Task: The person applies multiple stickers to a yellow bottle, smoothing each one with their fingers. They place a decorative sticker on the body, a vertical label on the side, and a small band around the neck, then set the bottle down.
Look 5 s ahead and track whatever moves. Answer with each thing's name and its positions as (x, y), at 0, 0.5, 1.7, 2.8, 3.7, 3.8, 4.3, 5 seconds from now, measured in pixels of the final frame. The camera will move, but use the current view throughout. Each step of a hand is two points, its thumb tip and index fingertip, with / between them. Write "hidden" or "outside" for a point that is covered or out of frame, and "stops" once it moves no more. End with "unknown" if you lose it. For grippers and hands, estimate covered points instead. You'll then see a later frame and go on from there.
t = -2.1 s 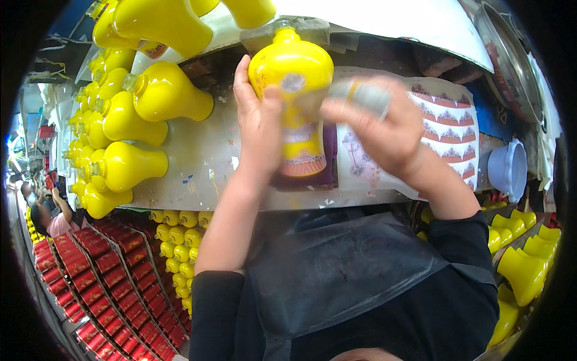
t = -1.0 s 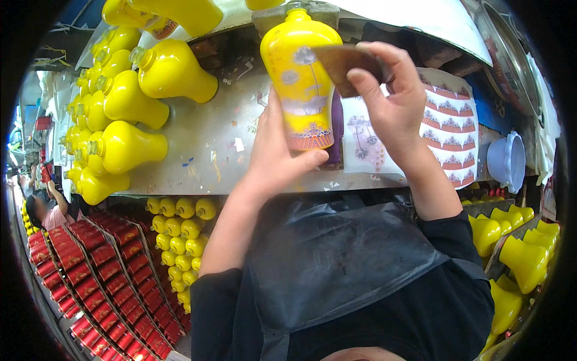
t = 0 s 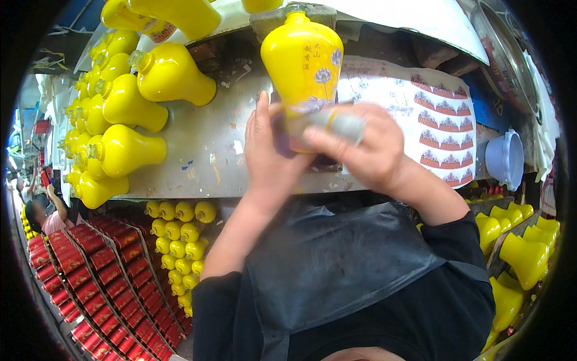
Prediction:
brown flat scraper: (311, 116) hidden (331, 18) (310, 126) (333, 95) (334, 87) (346, 37) (345, 47)
left hand: (313, 140)/(263, 91) (322, 136)/(258, 94) (293, 33)/(277, 21) (270, 46)/(261, 29) (307, 89)/(251, 60) (307, 90)/(253, 61) (323, 108)/(255, 65) (319, 148)/(281, 86)
right hand: (334, 138)/(315, 129) (314, 140)/(282, 132) (330, 9)/outside (333, 110)/(328, 101) (335, 96)/(347, 74) (335, 89)/(348, 68) (339, 46)/(351, 25) (344, 51)/(349, 30)

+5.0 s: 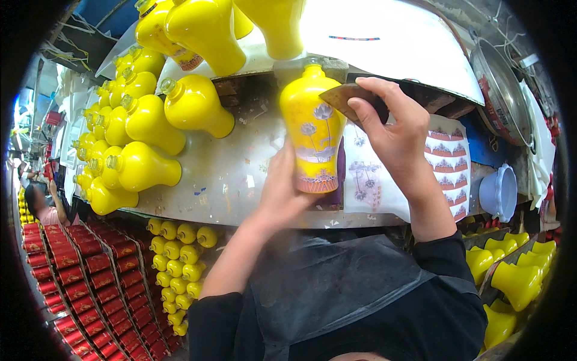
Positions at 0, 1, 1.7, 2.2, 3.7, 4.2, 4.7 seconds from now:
brown flat scraper: (353, 101) (314, 171) (368, 195) (383, 79) (399, 123) (366, 123) (358, 130)
thin patterned band sticker: (354, 38) (354, 38) (354, 38) (350, 40) (321, 80) (318, 78) (313, 79)
left hand: (323, 188)/(295, 130) (316, 178)/(307, 146) (306, 179)/(290, 145) (312, 182)/(286, 143) (297, 72)/(296, 82) stops
right hand: (352, 104)/(358, 86) (330, 183)/(318, 177) (355, 142)/(353, 113) (376, 50)/(372, 45) (344, 80)/(341, 82) (335, 74)/(340, 88) (332, 76)/(339, 86)

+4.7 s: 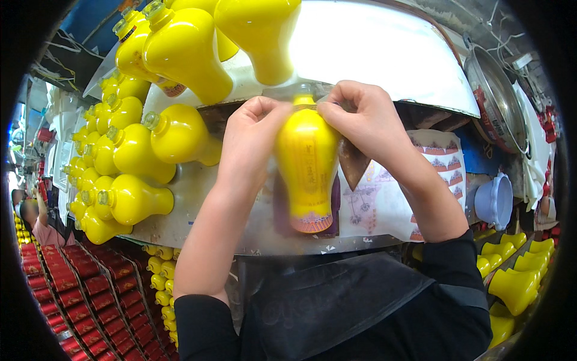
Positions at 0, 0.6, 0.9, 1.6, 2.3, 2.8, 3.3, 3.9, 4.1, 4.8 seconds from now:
yellow bottle with lotus decals: (307, 161) (314, 168) (322, 171) (320, 173) (318, 174) (318, 179) (317, 184) (317, 189) (316, 191) (314, 196)
brown flat scraper: (352, 161) (369, 175) (377, 177) (381, 175) (377, 182) (378, 185) (380, 192) (380, 198) (380, 201) (375, 209)
thin patterned band sticker: (305, 106) (315, 123) (328, 129) (328, 134) (326, 134) (326, 142) (320, 152) (320, 166) (318, 169) (308, 182)
left hand: (290, 103)/(289, 107) (297, 119)/(293, 121) (309, 124)/(304, 127) (309, 130)/(301, 132) (307, 131)/(297, 135) (306, 139)/(296, 142) (306, 149)/(295, 151) (303, 162)/(295, 155) (303, 163)/(296, 152) (289, 157)/(295, 153)
right hand: (324, 104)/(332, 112) (335, 122)/(341, 127) (344, 127)/(349, 133) (348, 112)/(338, 107) (346, 133)/(346, 139) (344, 139)/(350, 139) (336, 143)/(328, 125) (330, 161)/(324, 143) (331, 167)/(326, 143) (327, 183)/(322, 147)

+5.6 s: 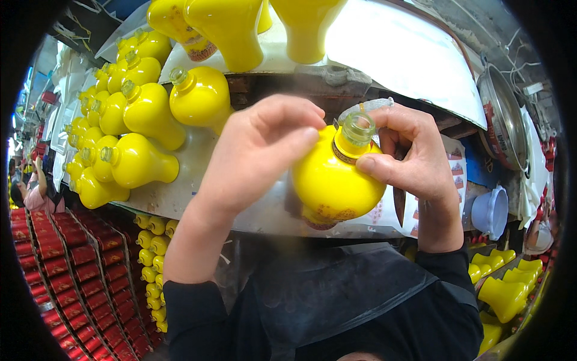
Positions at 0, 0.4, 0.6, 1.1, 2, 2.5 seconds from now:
yellow bottle with lotus decals: (339, 174) (339, 178) (338, 178) (340, 179) (341, 185) (339, 187)
brown flat scraper: (398, 188) (396, 194) (396, 195) (393, 203) (390, 232) (387, 241)
thin patterned band sticker: (343, 155) (343, 159) (342, 160) (355, 159) (351, 174) (353, 181)
left hand: (316, 135)/(319, 120) (326, 160)/(331, 134) (323, 163)/(335, 132) (349, 151)/(350, 110) (329, 172)/(334, 133) (333, 170)/(336, 132)
right hand: (363, 162)/(354, 129) (360, 166)/(355, 132) (358, 164)/(360, 138) (350, 164)/(355, 132) (363, 181)/(369, 169) (358, 190)/(370, 177)

